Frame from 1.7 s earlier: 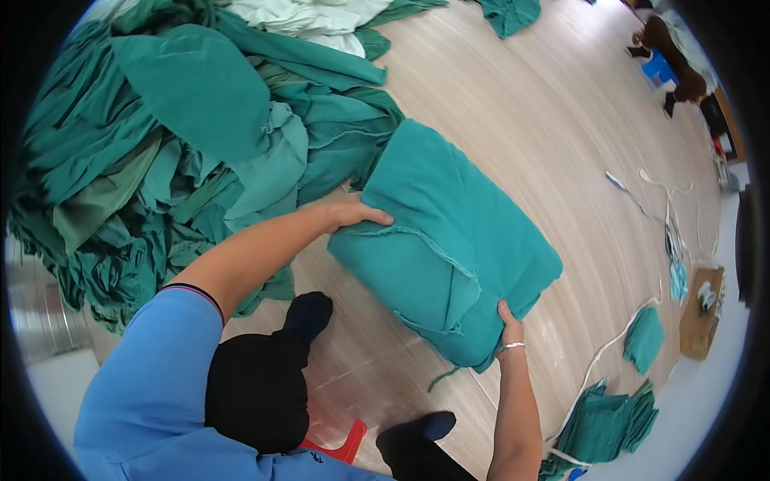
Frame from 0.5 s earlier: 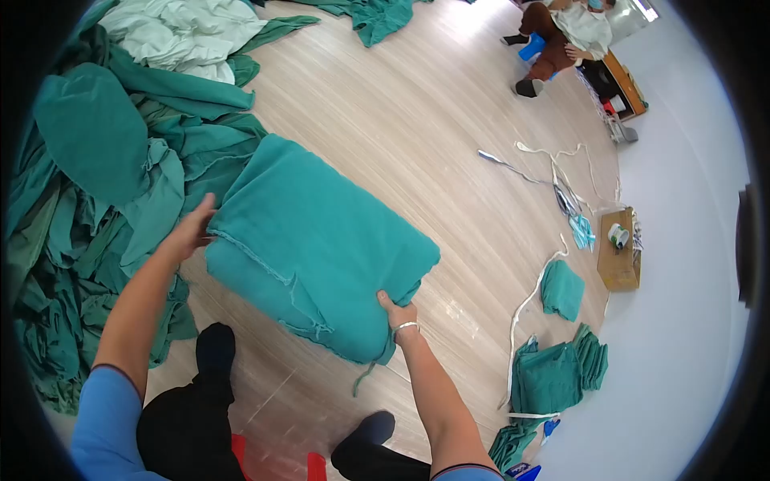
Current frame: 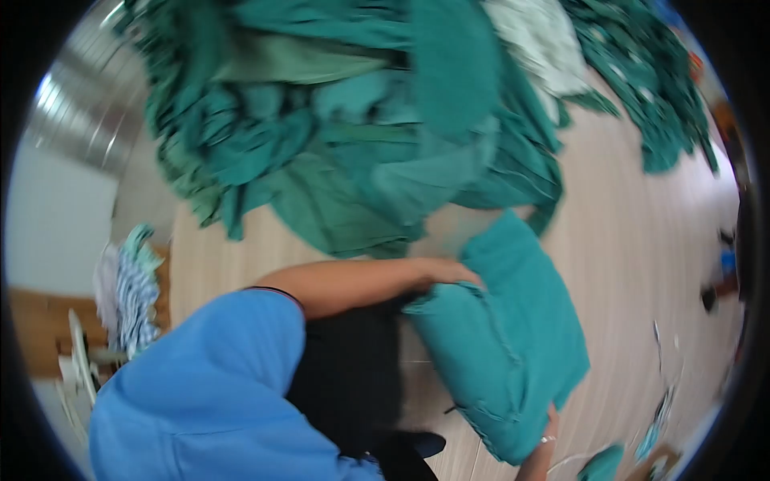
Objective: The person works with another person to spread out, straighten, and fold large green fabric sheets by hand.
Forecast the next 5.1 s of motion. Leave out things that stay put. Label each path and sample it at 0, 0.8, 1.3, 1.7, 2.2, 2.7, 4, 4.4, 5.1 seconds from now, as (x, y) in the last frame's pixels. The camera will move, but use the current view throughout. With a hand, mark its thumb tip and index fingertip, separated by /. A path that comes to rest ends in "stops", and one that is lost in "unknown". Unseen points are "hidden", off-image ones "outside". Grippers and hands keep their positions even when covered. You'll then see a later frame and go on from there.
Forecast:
folded teal fabric sheet: (505, 334) (187, 268) (202, 286) stops
large dark green fabric sheet: hidden hidden hidden hidden hidden outside (428, 378) (410, 247) (720, 332)
left hand: (479, 292)/(482, 287) (143, 299)/(138, 295) unknown
right hand: (551, 401)/(539, 388) (194, 319)/(206, 295) unknown

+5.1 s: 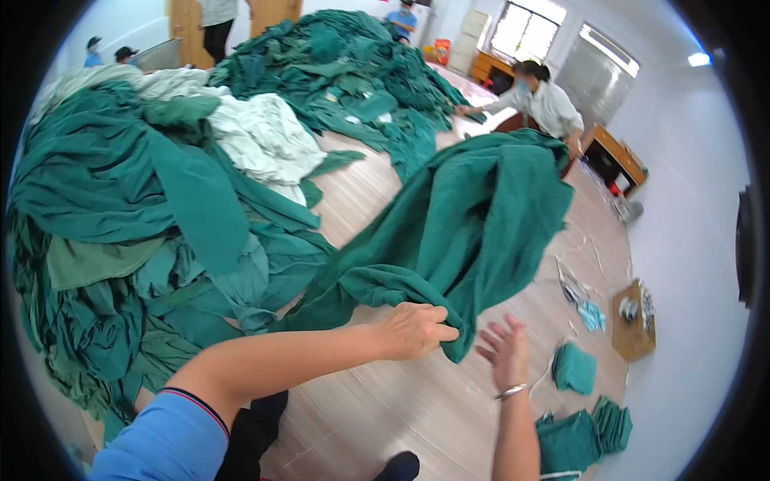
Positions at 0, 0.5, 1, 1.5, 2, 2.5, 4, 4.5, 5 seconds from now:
large dark green fabric sheet: (463, 234) (437, 285) (440, 294) (429, 303) (441, 306) (445, 297) (489, 320) (485, 323) (491, 329)
left hand: (435, 337)/(453, 335) (352, 321)/(347, 295) (315, 328)/(308, 322) (274, 295)/(275, 291) (242, 251)/(248, 247) (364, 249)/(377, 248) (486, 358)/(474, 359) (475, 349)/(473, 345) (444, 321)/(454, 321)
right hand: (523, 327)/(507, 317) (453, 378)/(453, 379) (445, 429)/(442, 427) (470, 369)/(473, 361) (538, 407)/(545, 407) (533, 361)/(531, 358) (465, 383)/(465, 380) (508, 352)/(498, 355) (550, 368)/(543, 371)

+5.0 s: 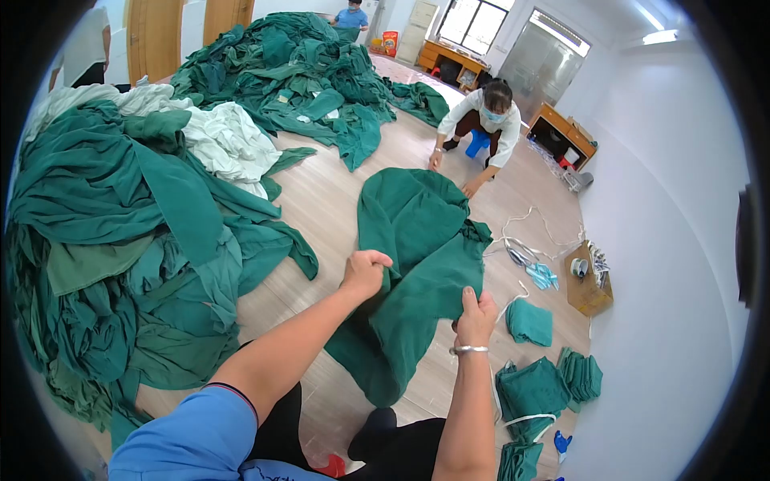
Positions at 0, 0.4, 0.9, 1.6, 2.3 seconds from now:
large dark green fabric sheet: (415, 265) (397, 277) (399, 268) (405, 268) (410, 249)
left hand: (381, 264)/(388, 264) (327, 234)/(330, 236) (315, 214)/(317, 218) (327, 218)/(327, 221) (330, 223)/(332, 223)
right hand: (466, 290)/(462, 293) (453, 314)/(452, 329) (449, 304)/(453, 313) (438, 302)/(436, 301) (411, 301)/(409, 300)

